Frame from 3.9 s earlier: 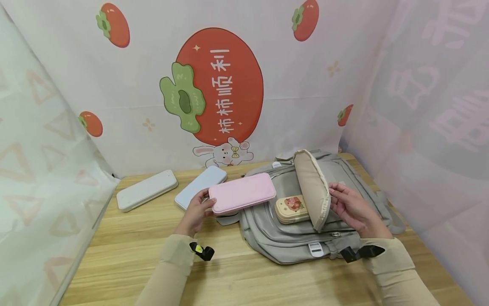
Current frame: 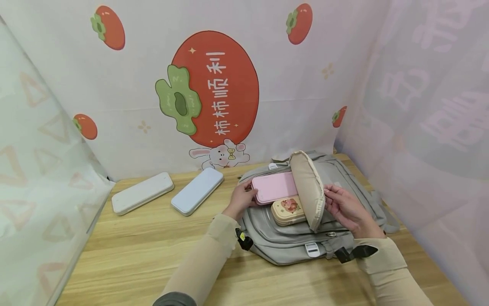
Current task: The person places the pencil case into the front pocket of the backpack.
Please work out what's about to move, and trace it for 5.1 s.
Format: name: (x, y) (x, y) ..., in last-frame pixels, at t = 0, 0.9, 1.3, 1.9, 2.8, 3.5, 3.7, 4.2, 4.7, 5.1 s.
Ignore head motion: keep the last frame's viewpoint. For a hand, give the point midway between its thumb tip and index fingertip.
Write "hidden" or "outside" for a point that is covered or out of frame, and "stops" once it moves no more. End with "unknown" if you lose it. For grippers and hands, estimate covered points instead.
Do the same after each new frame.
left hand: (256, 185) (262, 189) (267, 189) (273, 193) (271, 191) (250, 186) (242, 185) (220, 183) (203, 182) (186, 182)

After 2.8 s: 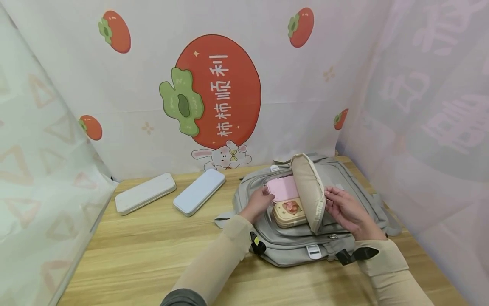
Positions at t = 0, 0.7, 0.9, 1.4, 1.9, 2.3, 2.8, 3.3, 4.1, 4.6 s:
left hand: (272, 192) (251, 188) (243, 186) (222, 184) (205, 183) (188, 183) (170, 190) (170, 199) (176, 200) (180, 203)

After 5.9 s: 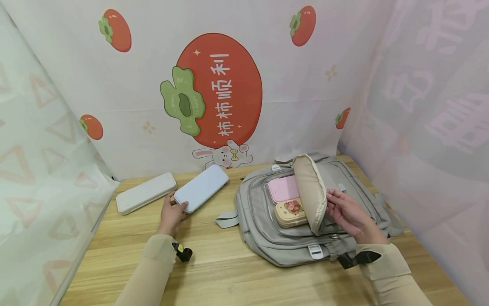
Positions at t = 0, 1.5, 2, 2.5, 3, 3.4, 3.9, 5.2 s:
light blue pencil case: (202, 189) (204, 186) (207, 185) (211, 184) (218, 184) (222, 183) (229, 183) (245, 185)
left hand: (179, 198) (178, 193) (181, 193) (183, 192) (191, 190) (194, 188) (200, 187) (218, 185)

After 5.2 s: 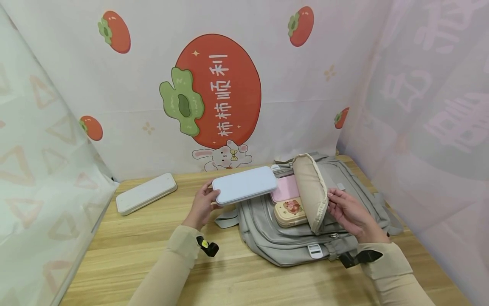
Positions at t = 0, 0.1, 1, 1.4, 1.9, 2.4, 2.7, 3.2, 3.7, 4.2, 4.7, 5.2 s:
light blue pencil case: (244, 185) (246, 185) (253, 187) (255, 188) (260, 190) (263, 190) (266, 190) (269, 191) (272, 193) (274, 197) stops
left hand: (218, 185) (219, 186) (226, 185) (227, 186) (233, 186) (235, 187) (237, 187) (241, 188) (244, 190) (247, 193) stops
right hand: (326, 194) (326, 194) (327, 193) (327, 193) (327, 192) (328, 192) (325, 189) (326, 190) (325, 189) (319, 186) stops

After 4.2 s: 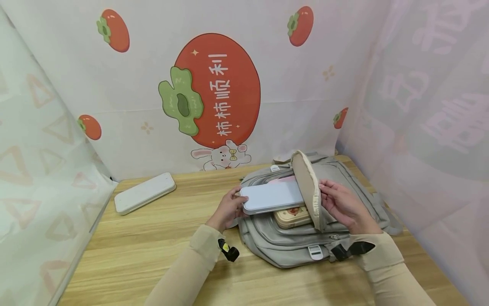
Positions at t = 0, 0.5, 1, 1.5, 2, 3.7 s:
light blue pencil case: (273, 196) (272, 197) (273, 198) (275, 199) (278, 200) (289, 200)
left hand: (246, 193) (246, 195) (246, 195) (250, 197) (254, 198) (269, 198)

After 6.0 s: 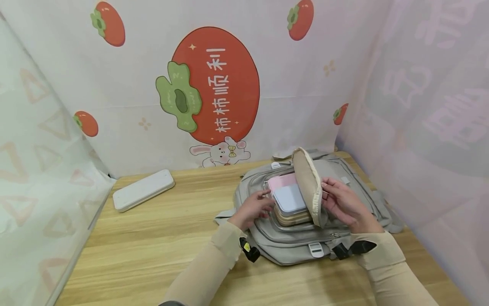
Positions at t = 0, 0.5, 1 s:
left hand: (274, 195) (241, 191) (212, 191)

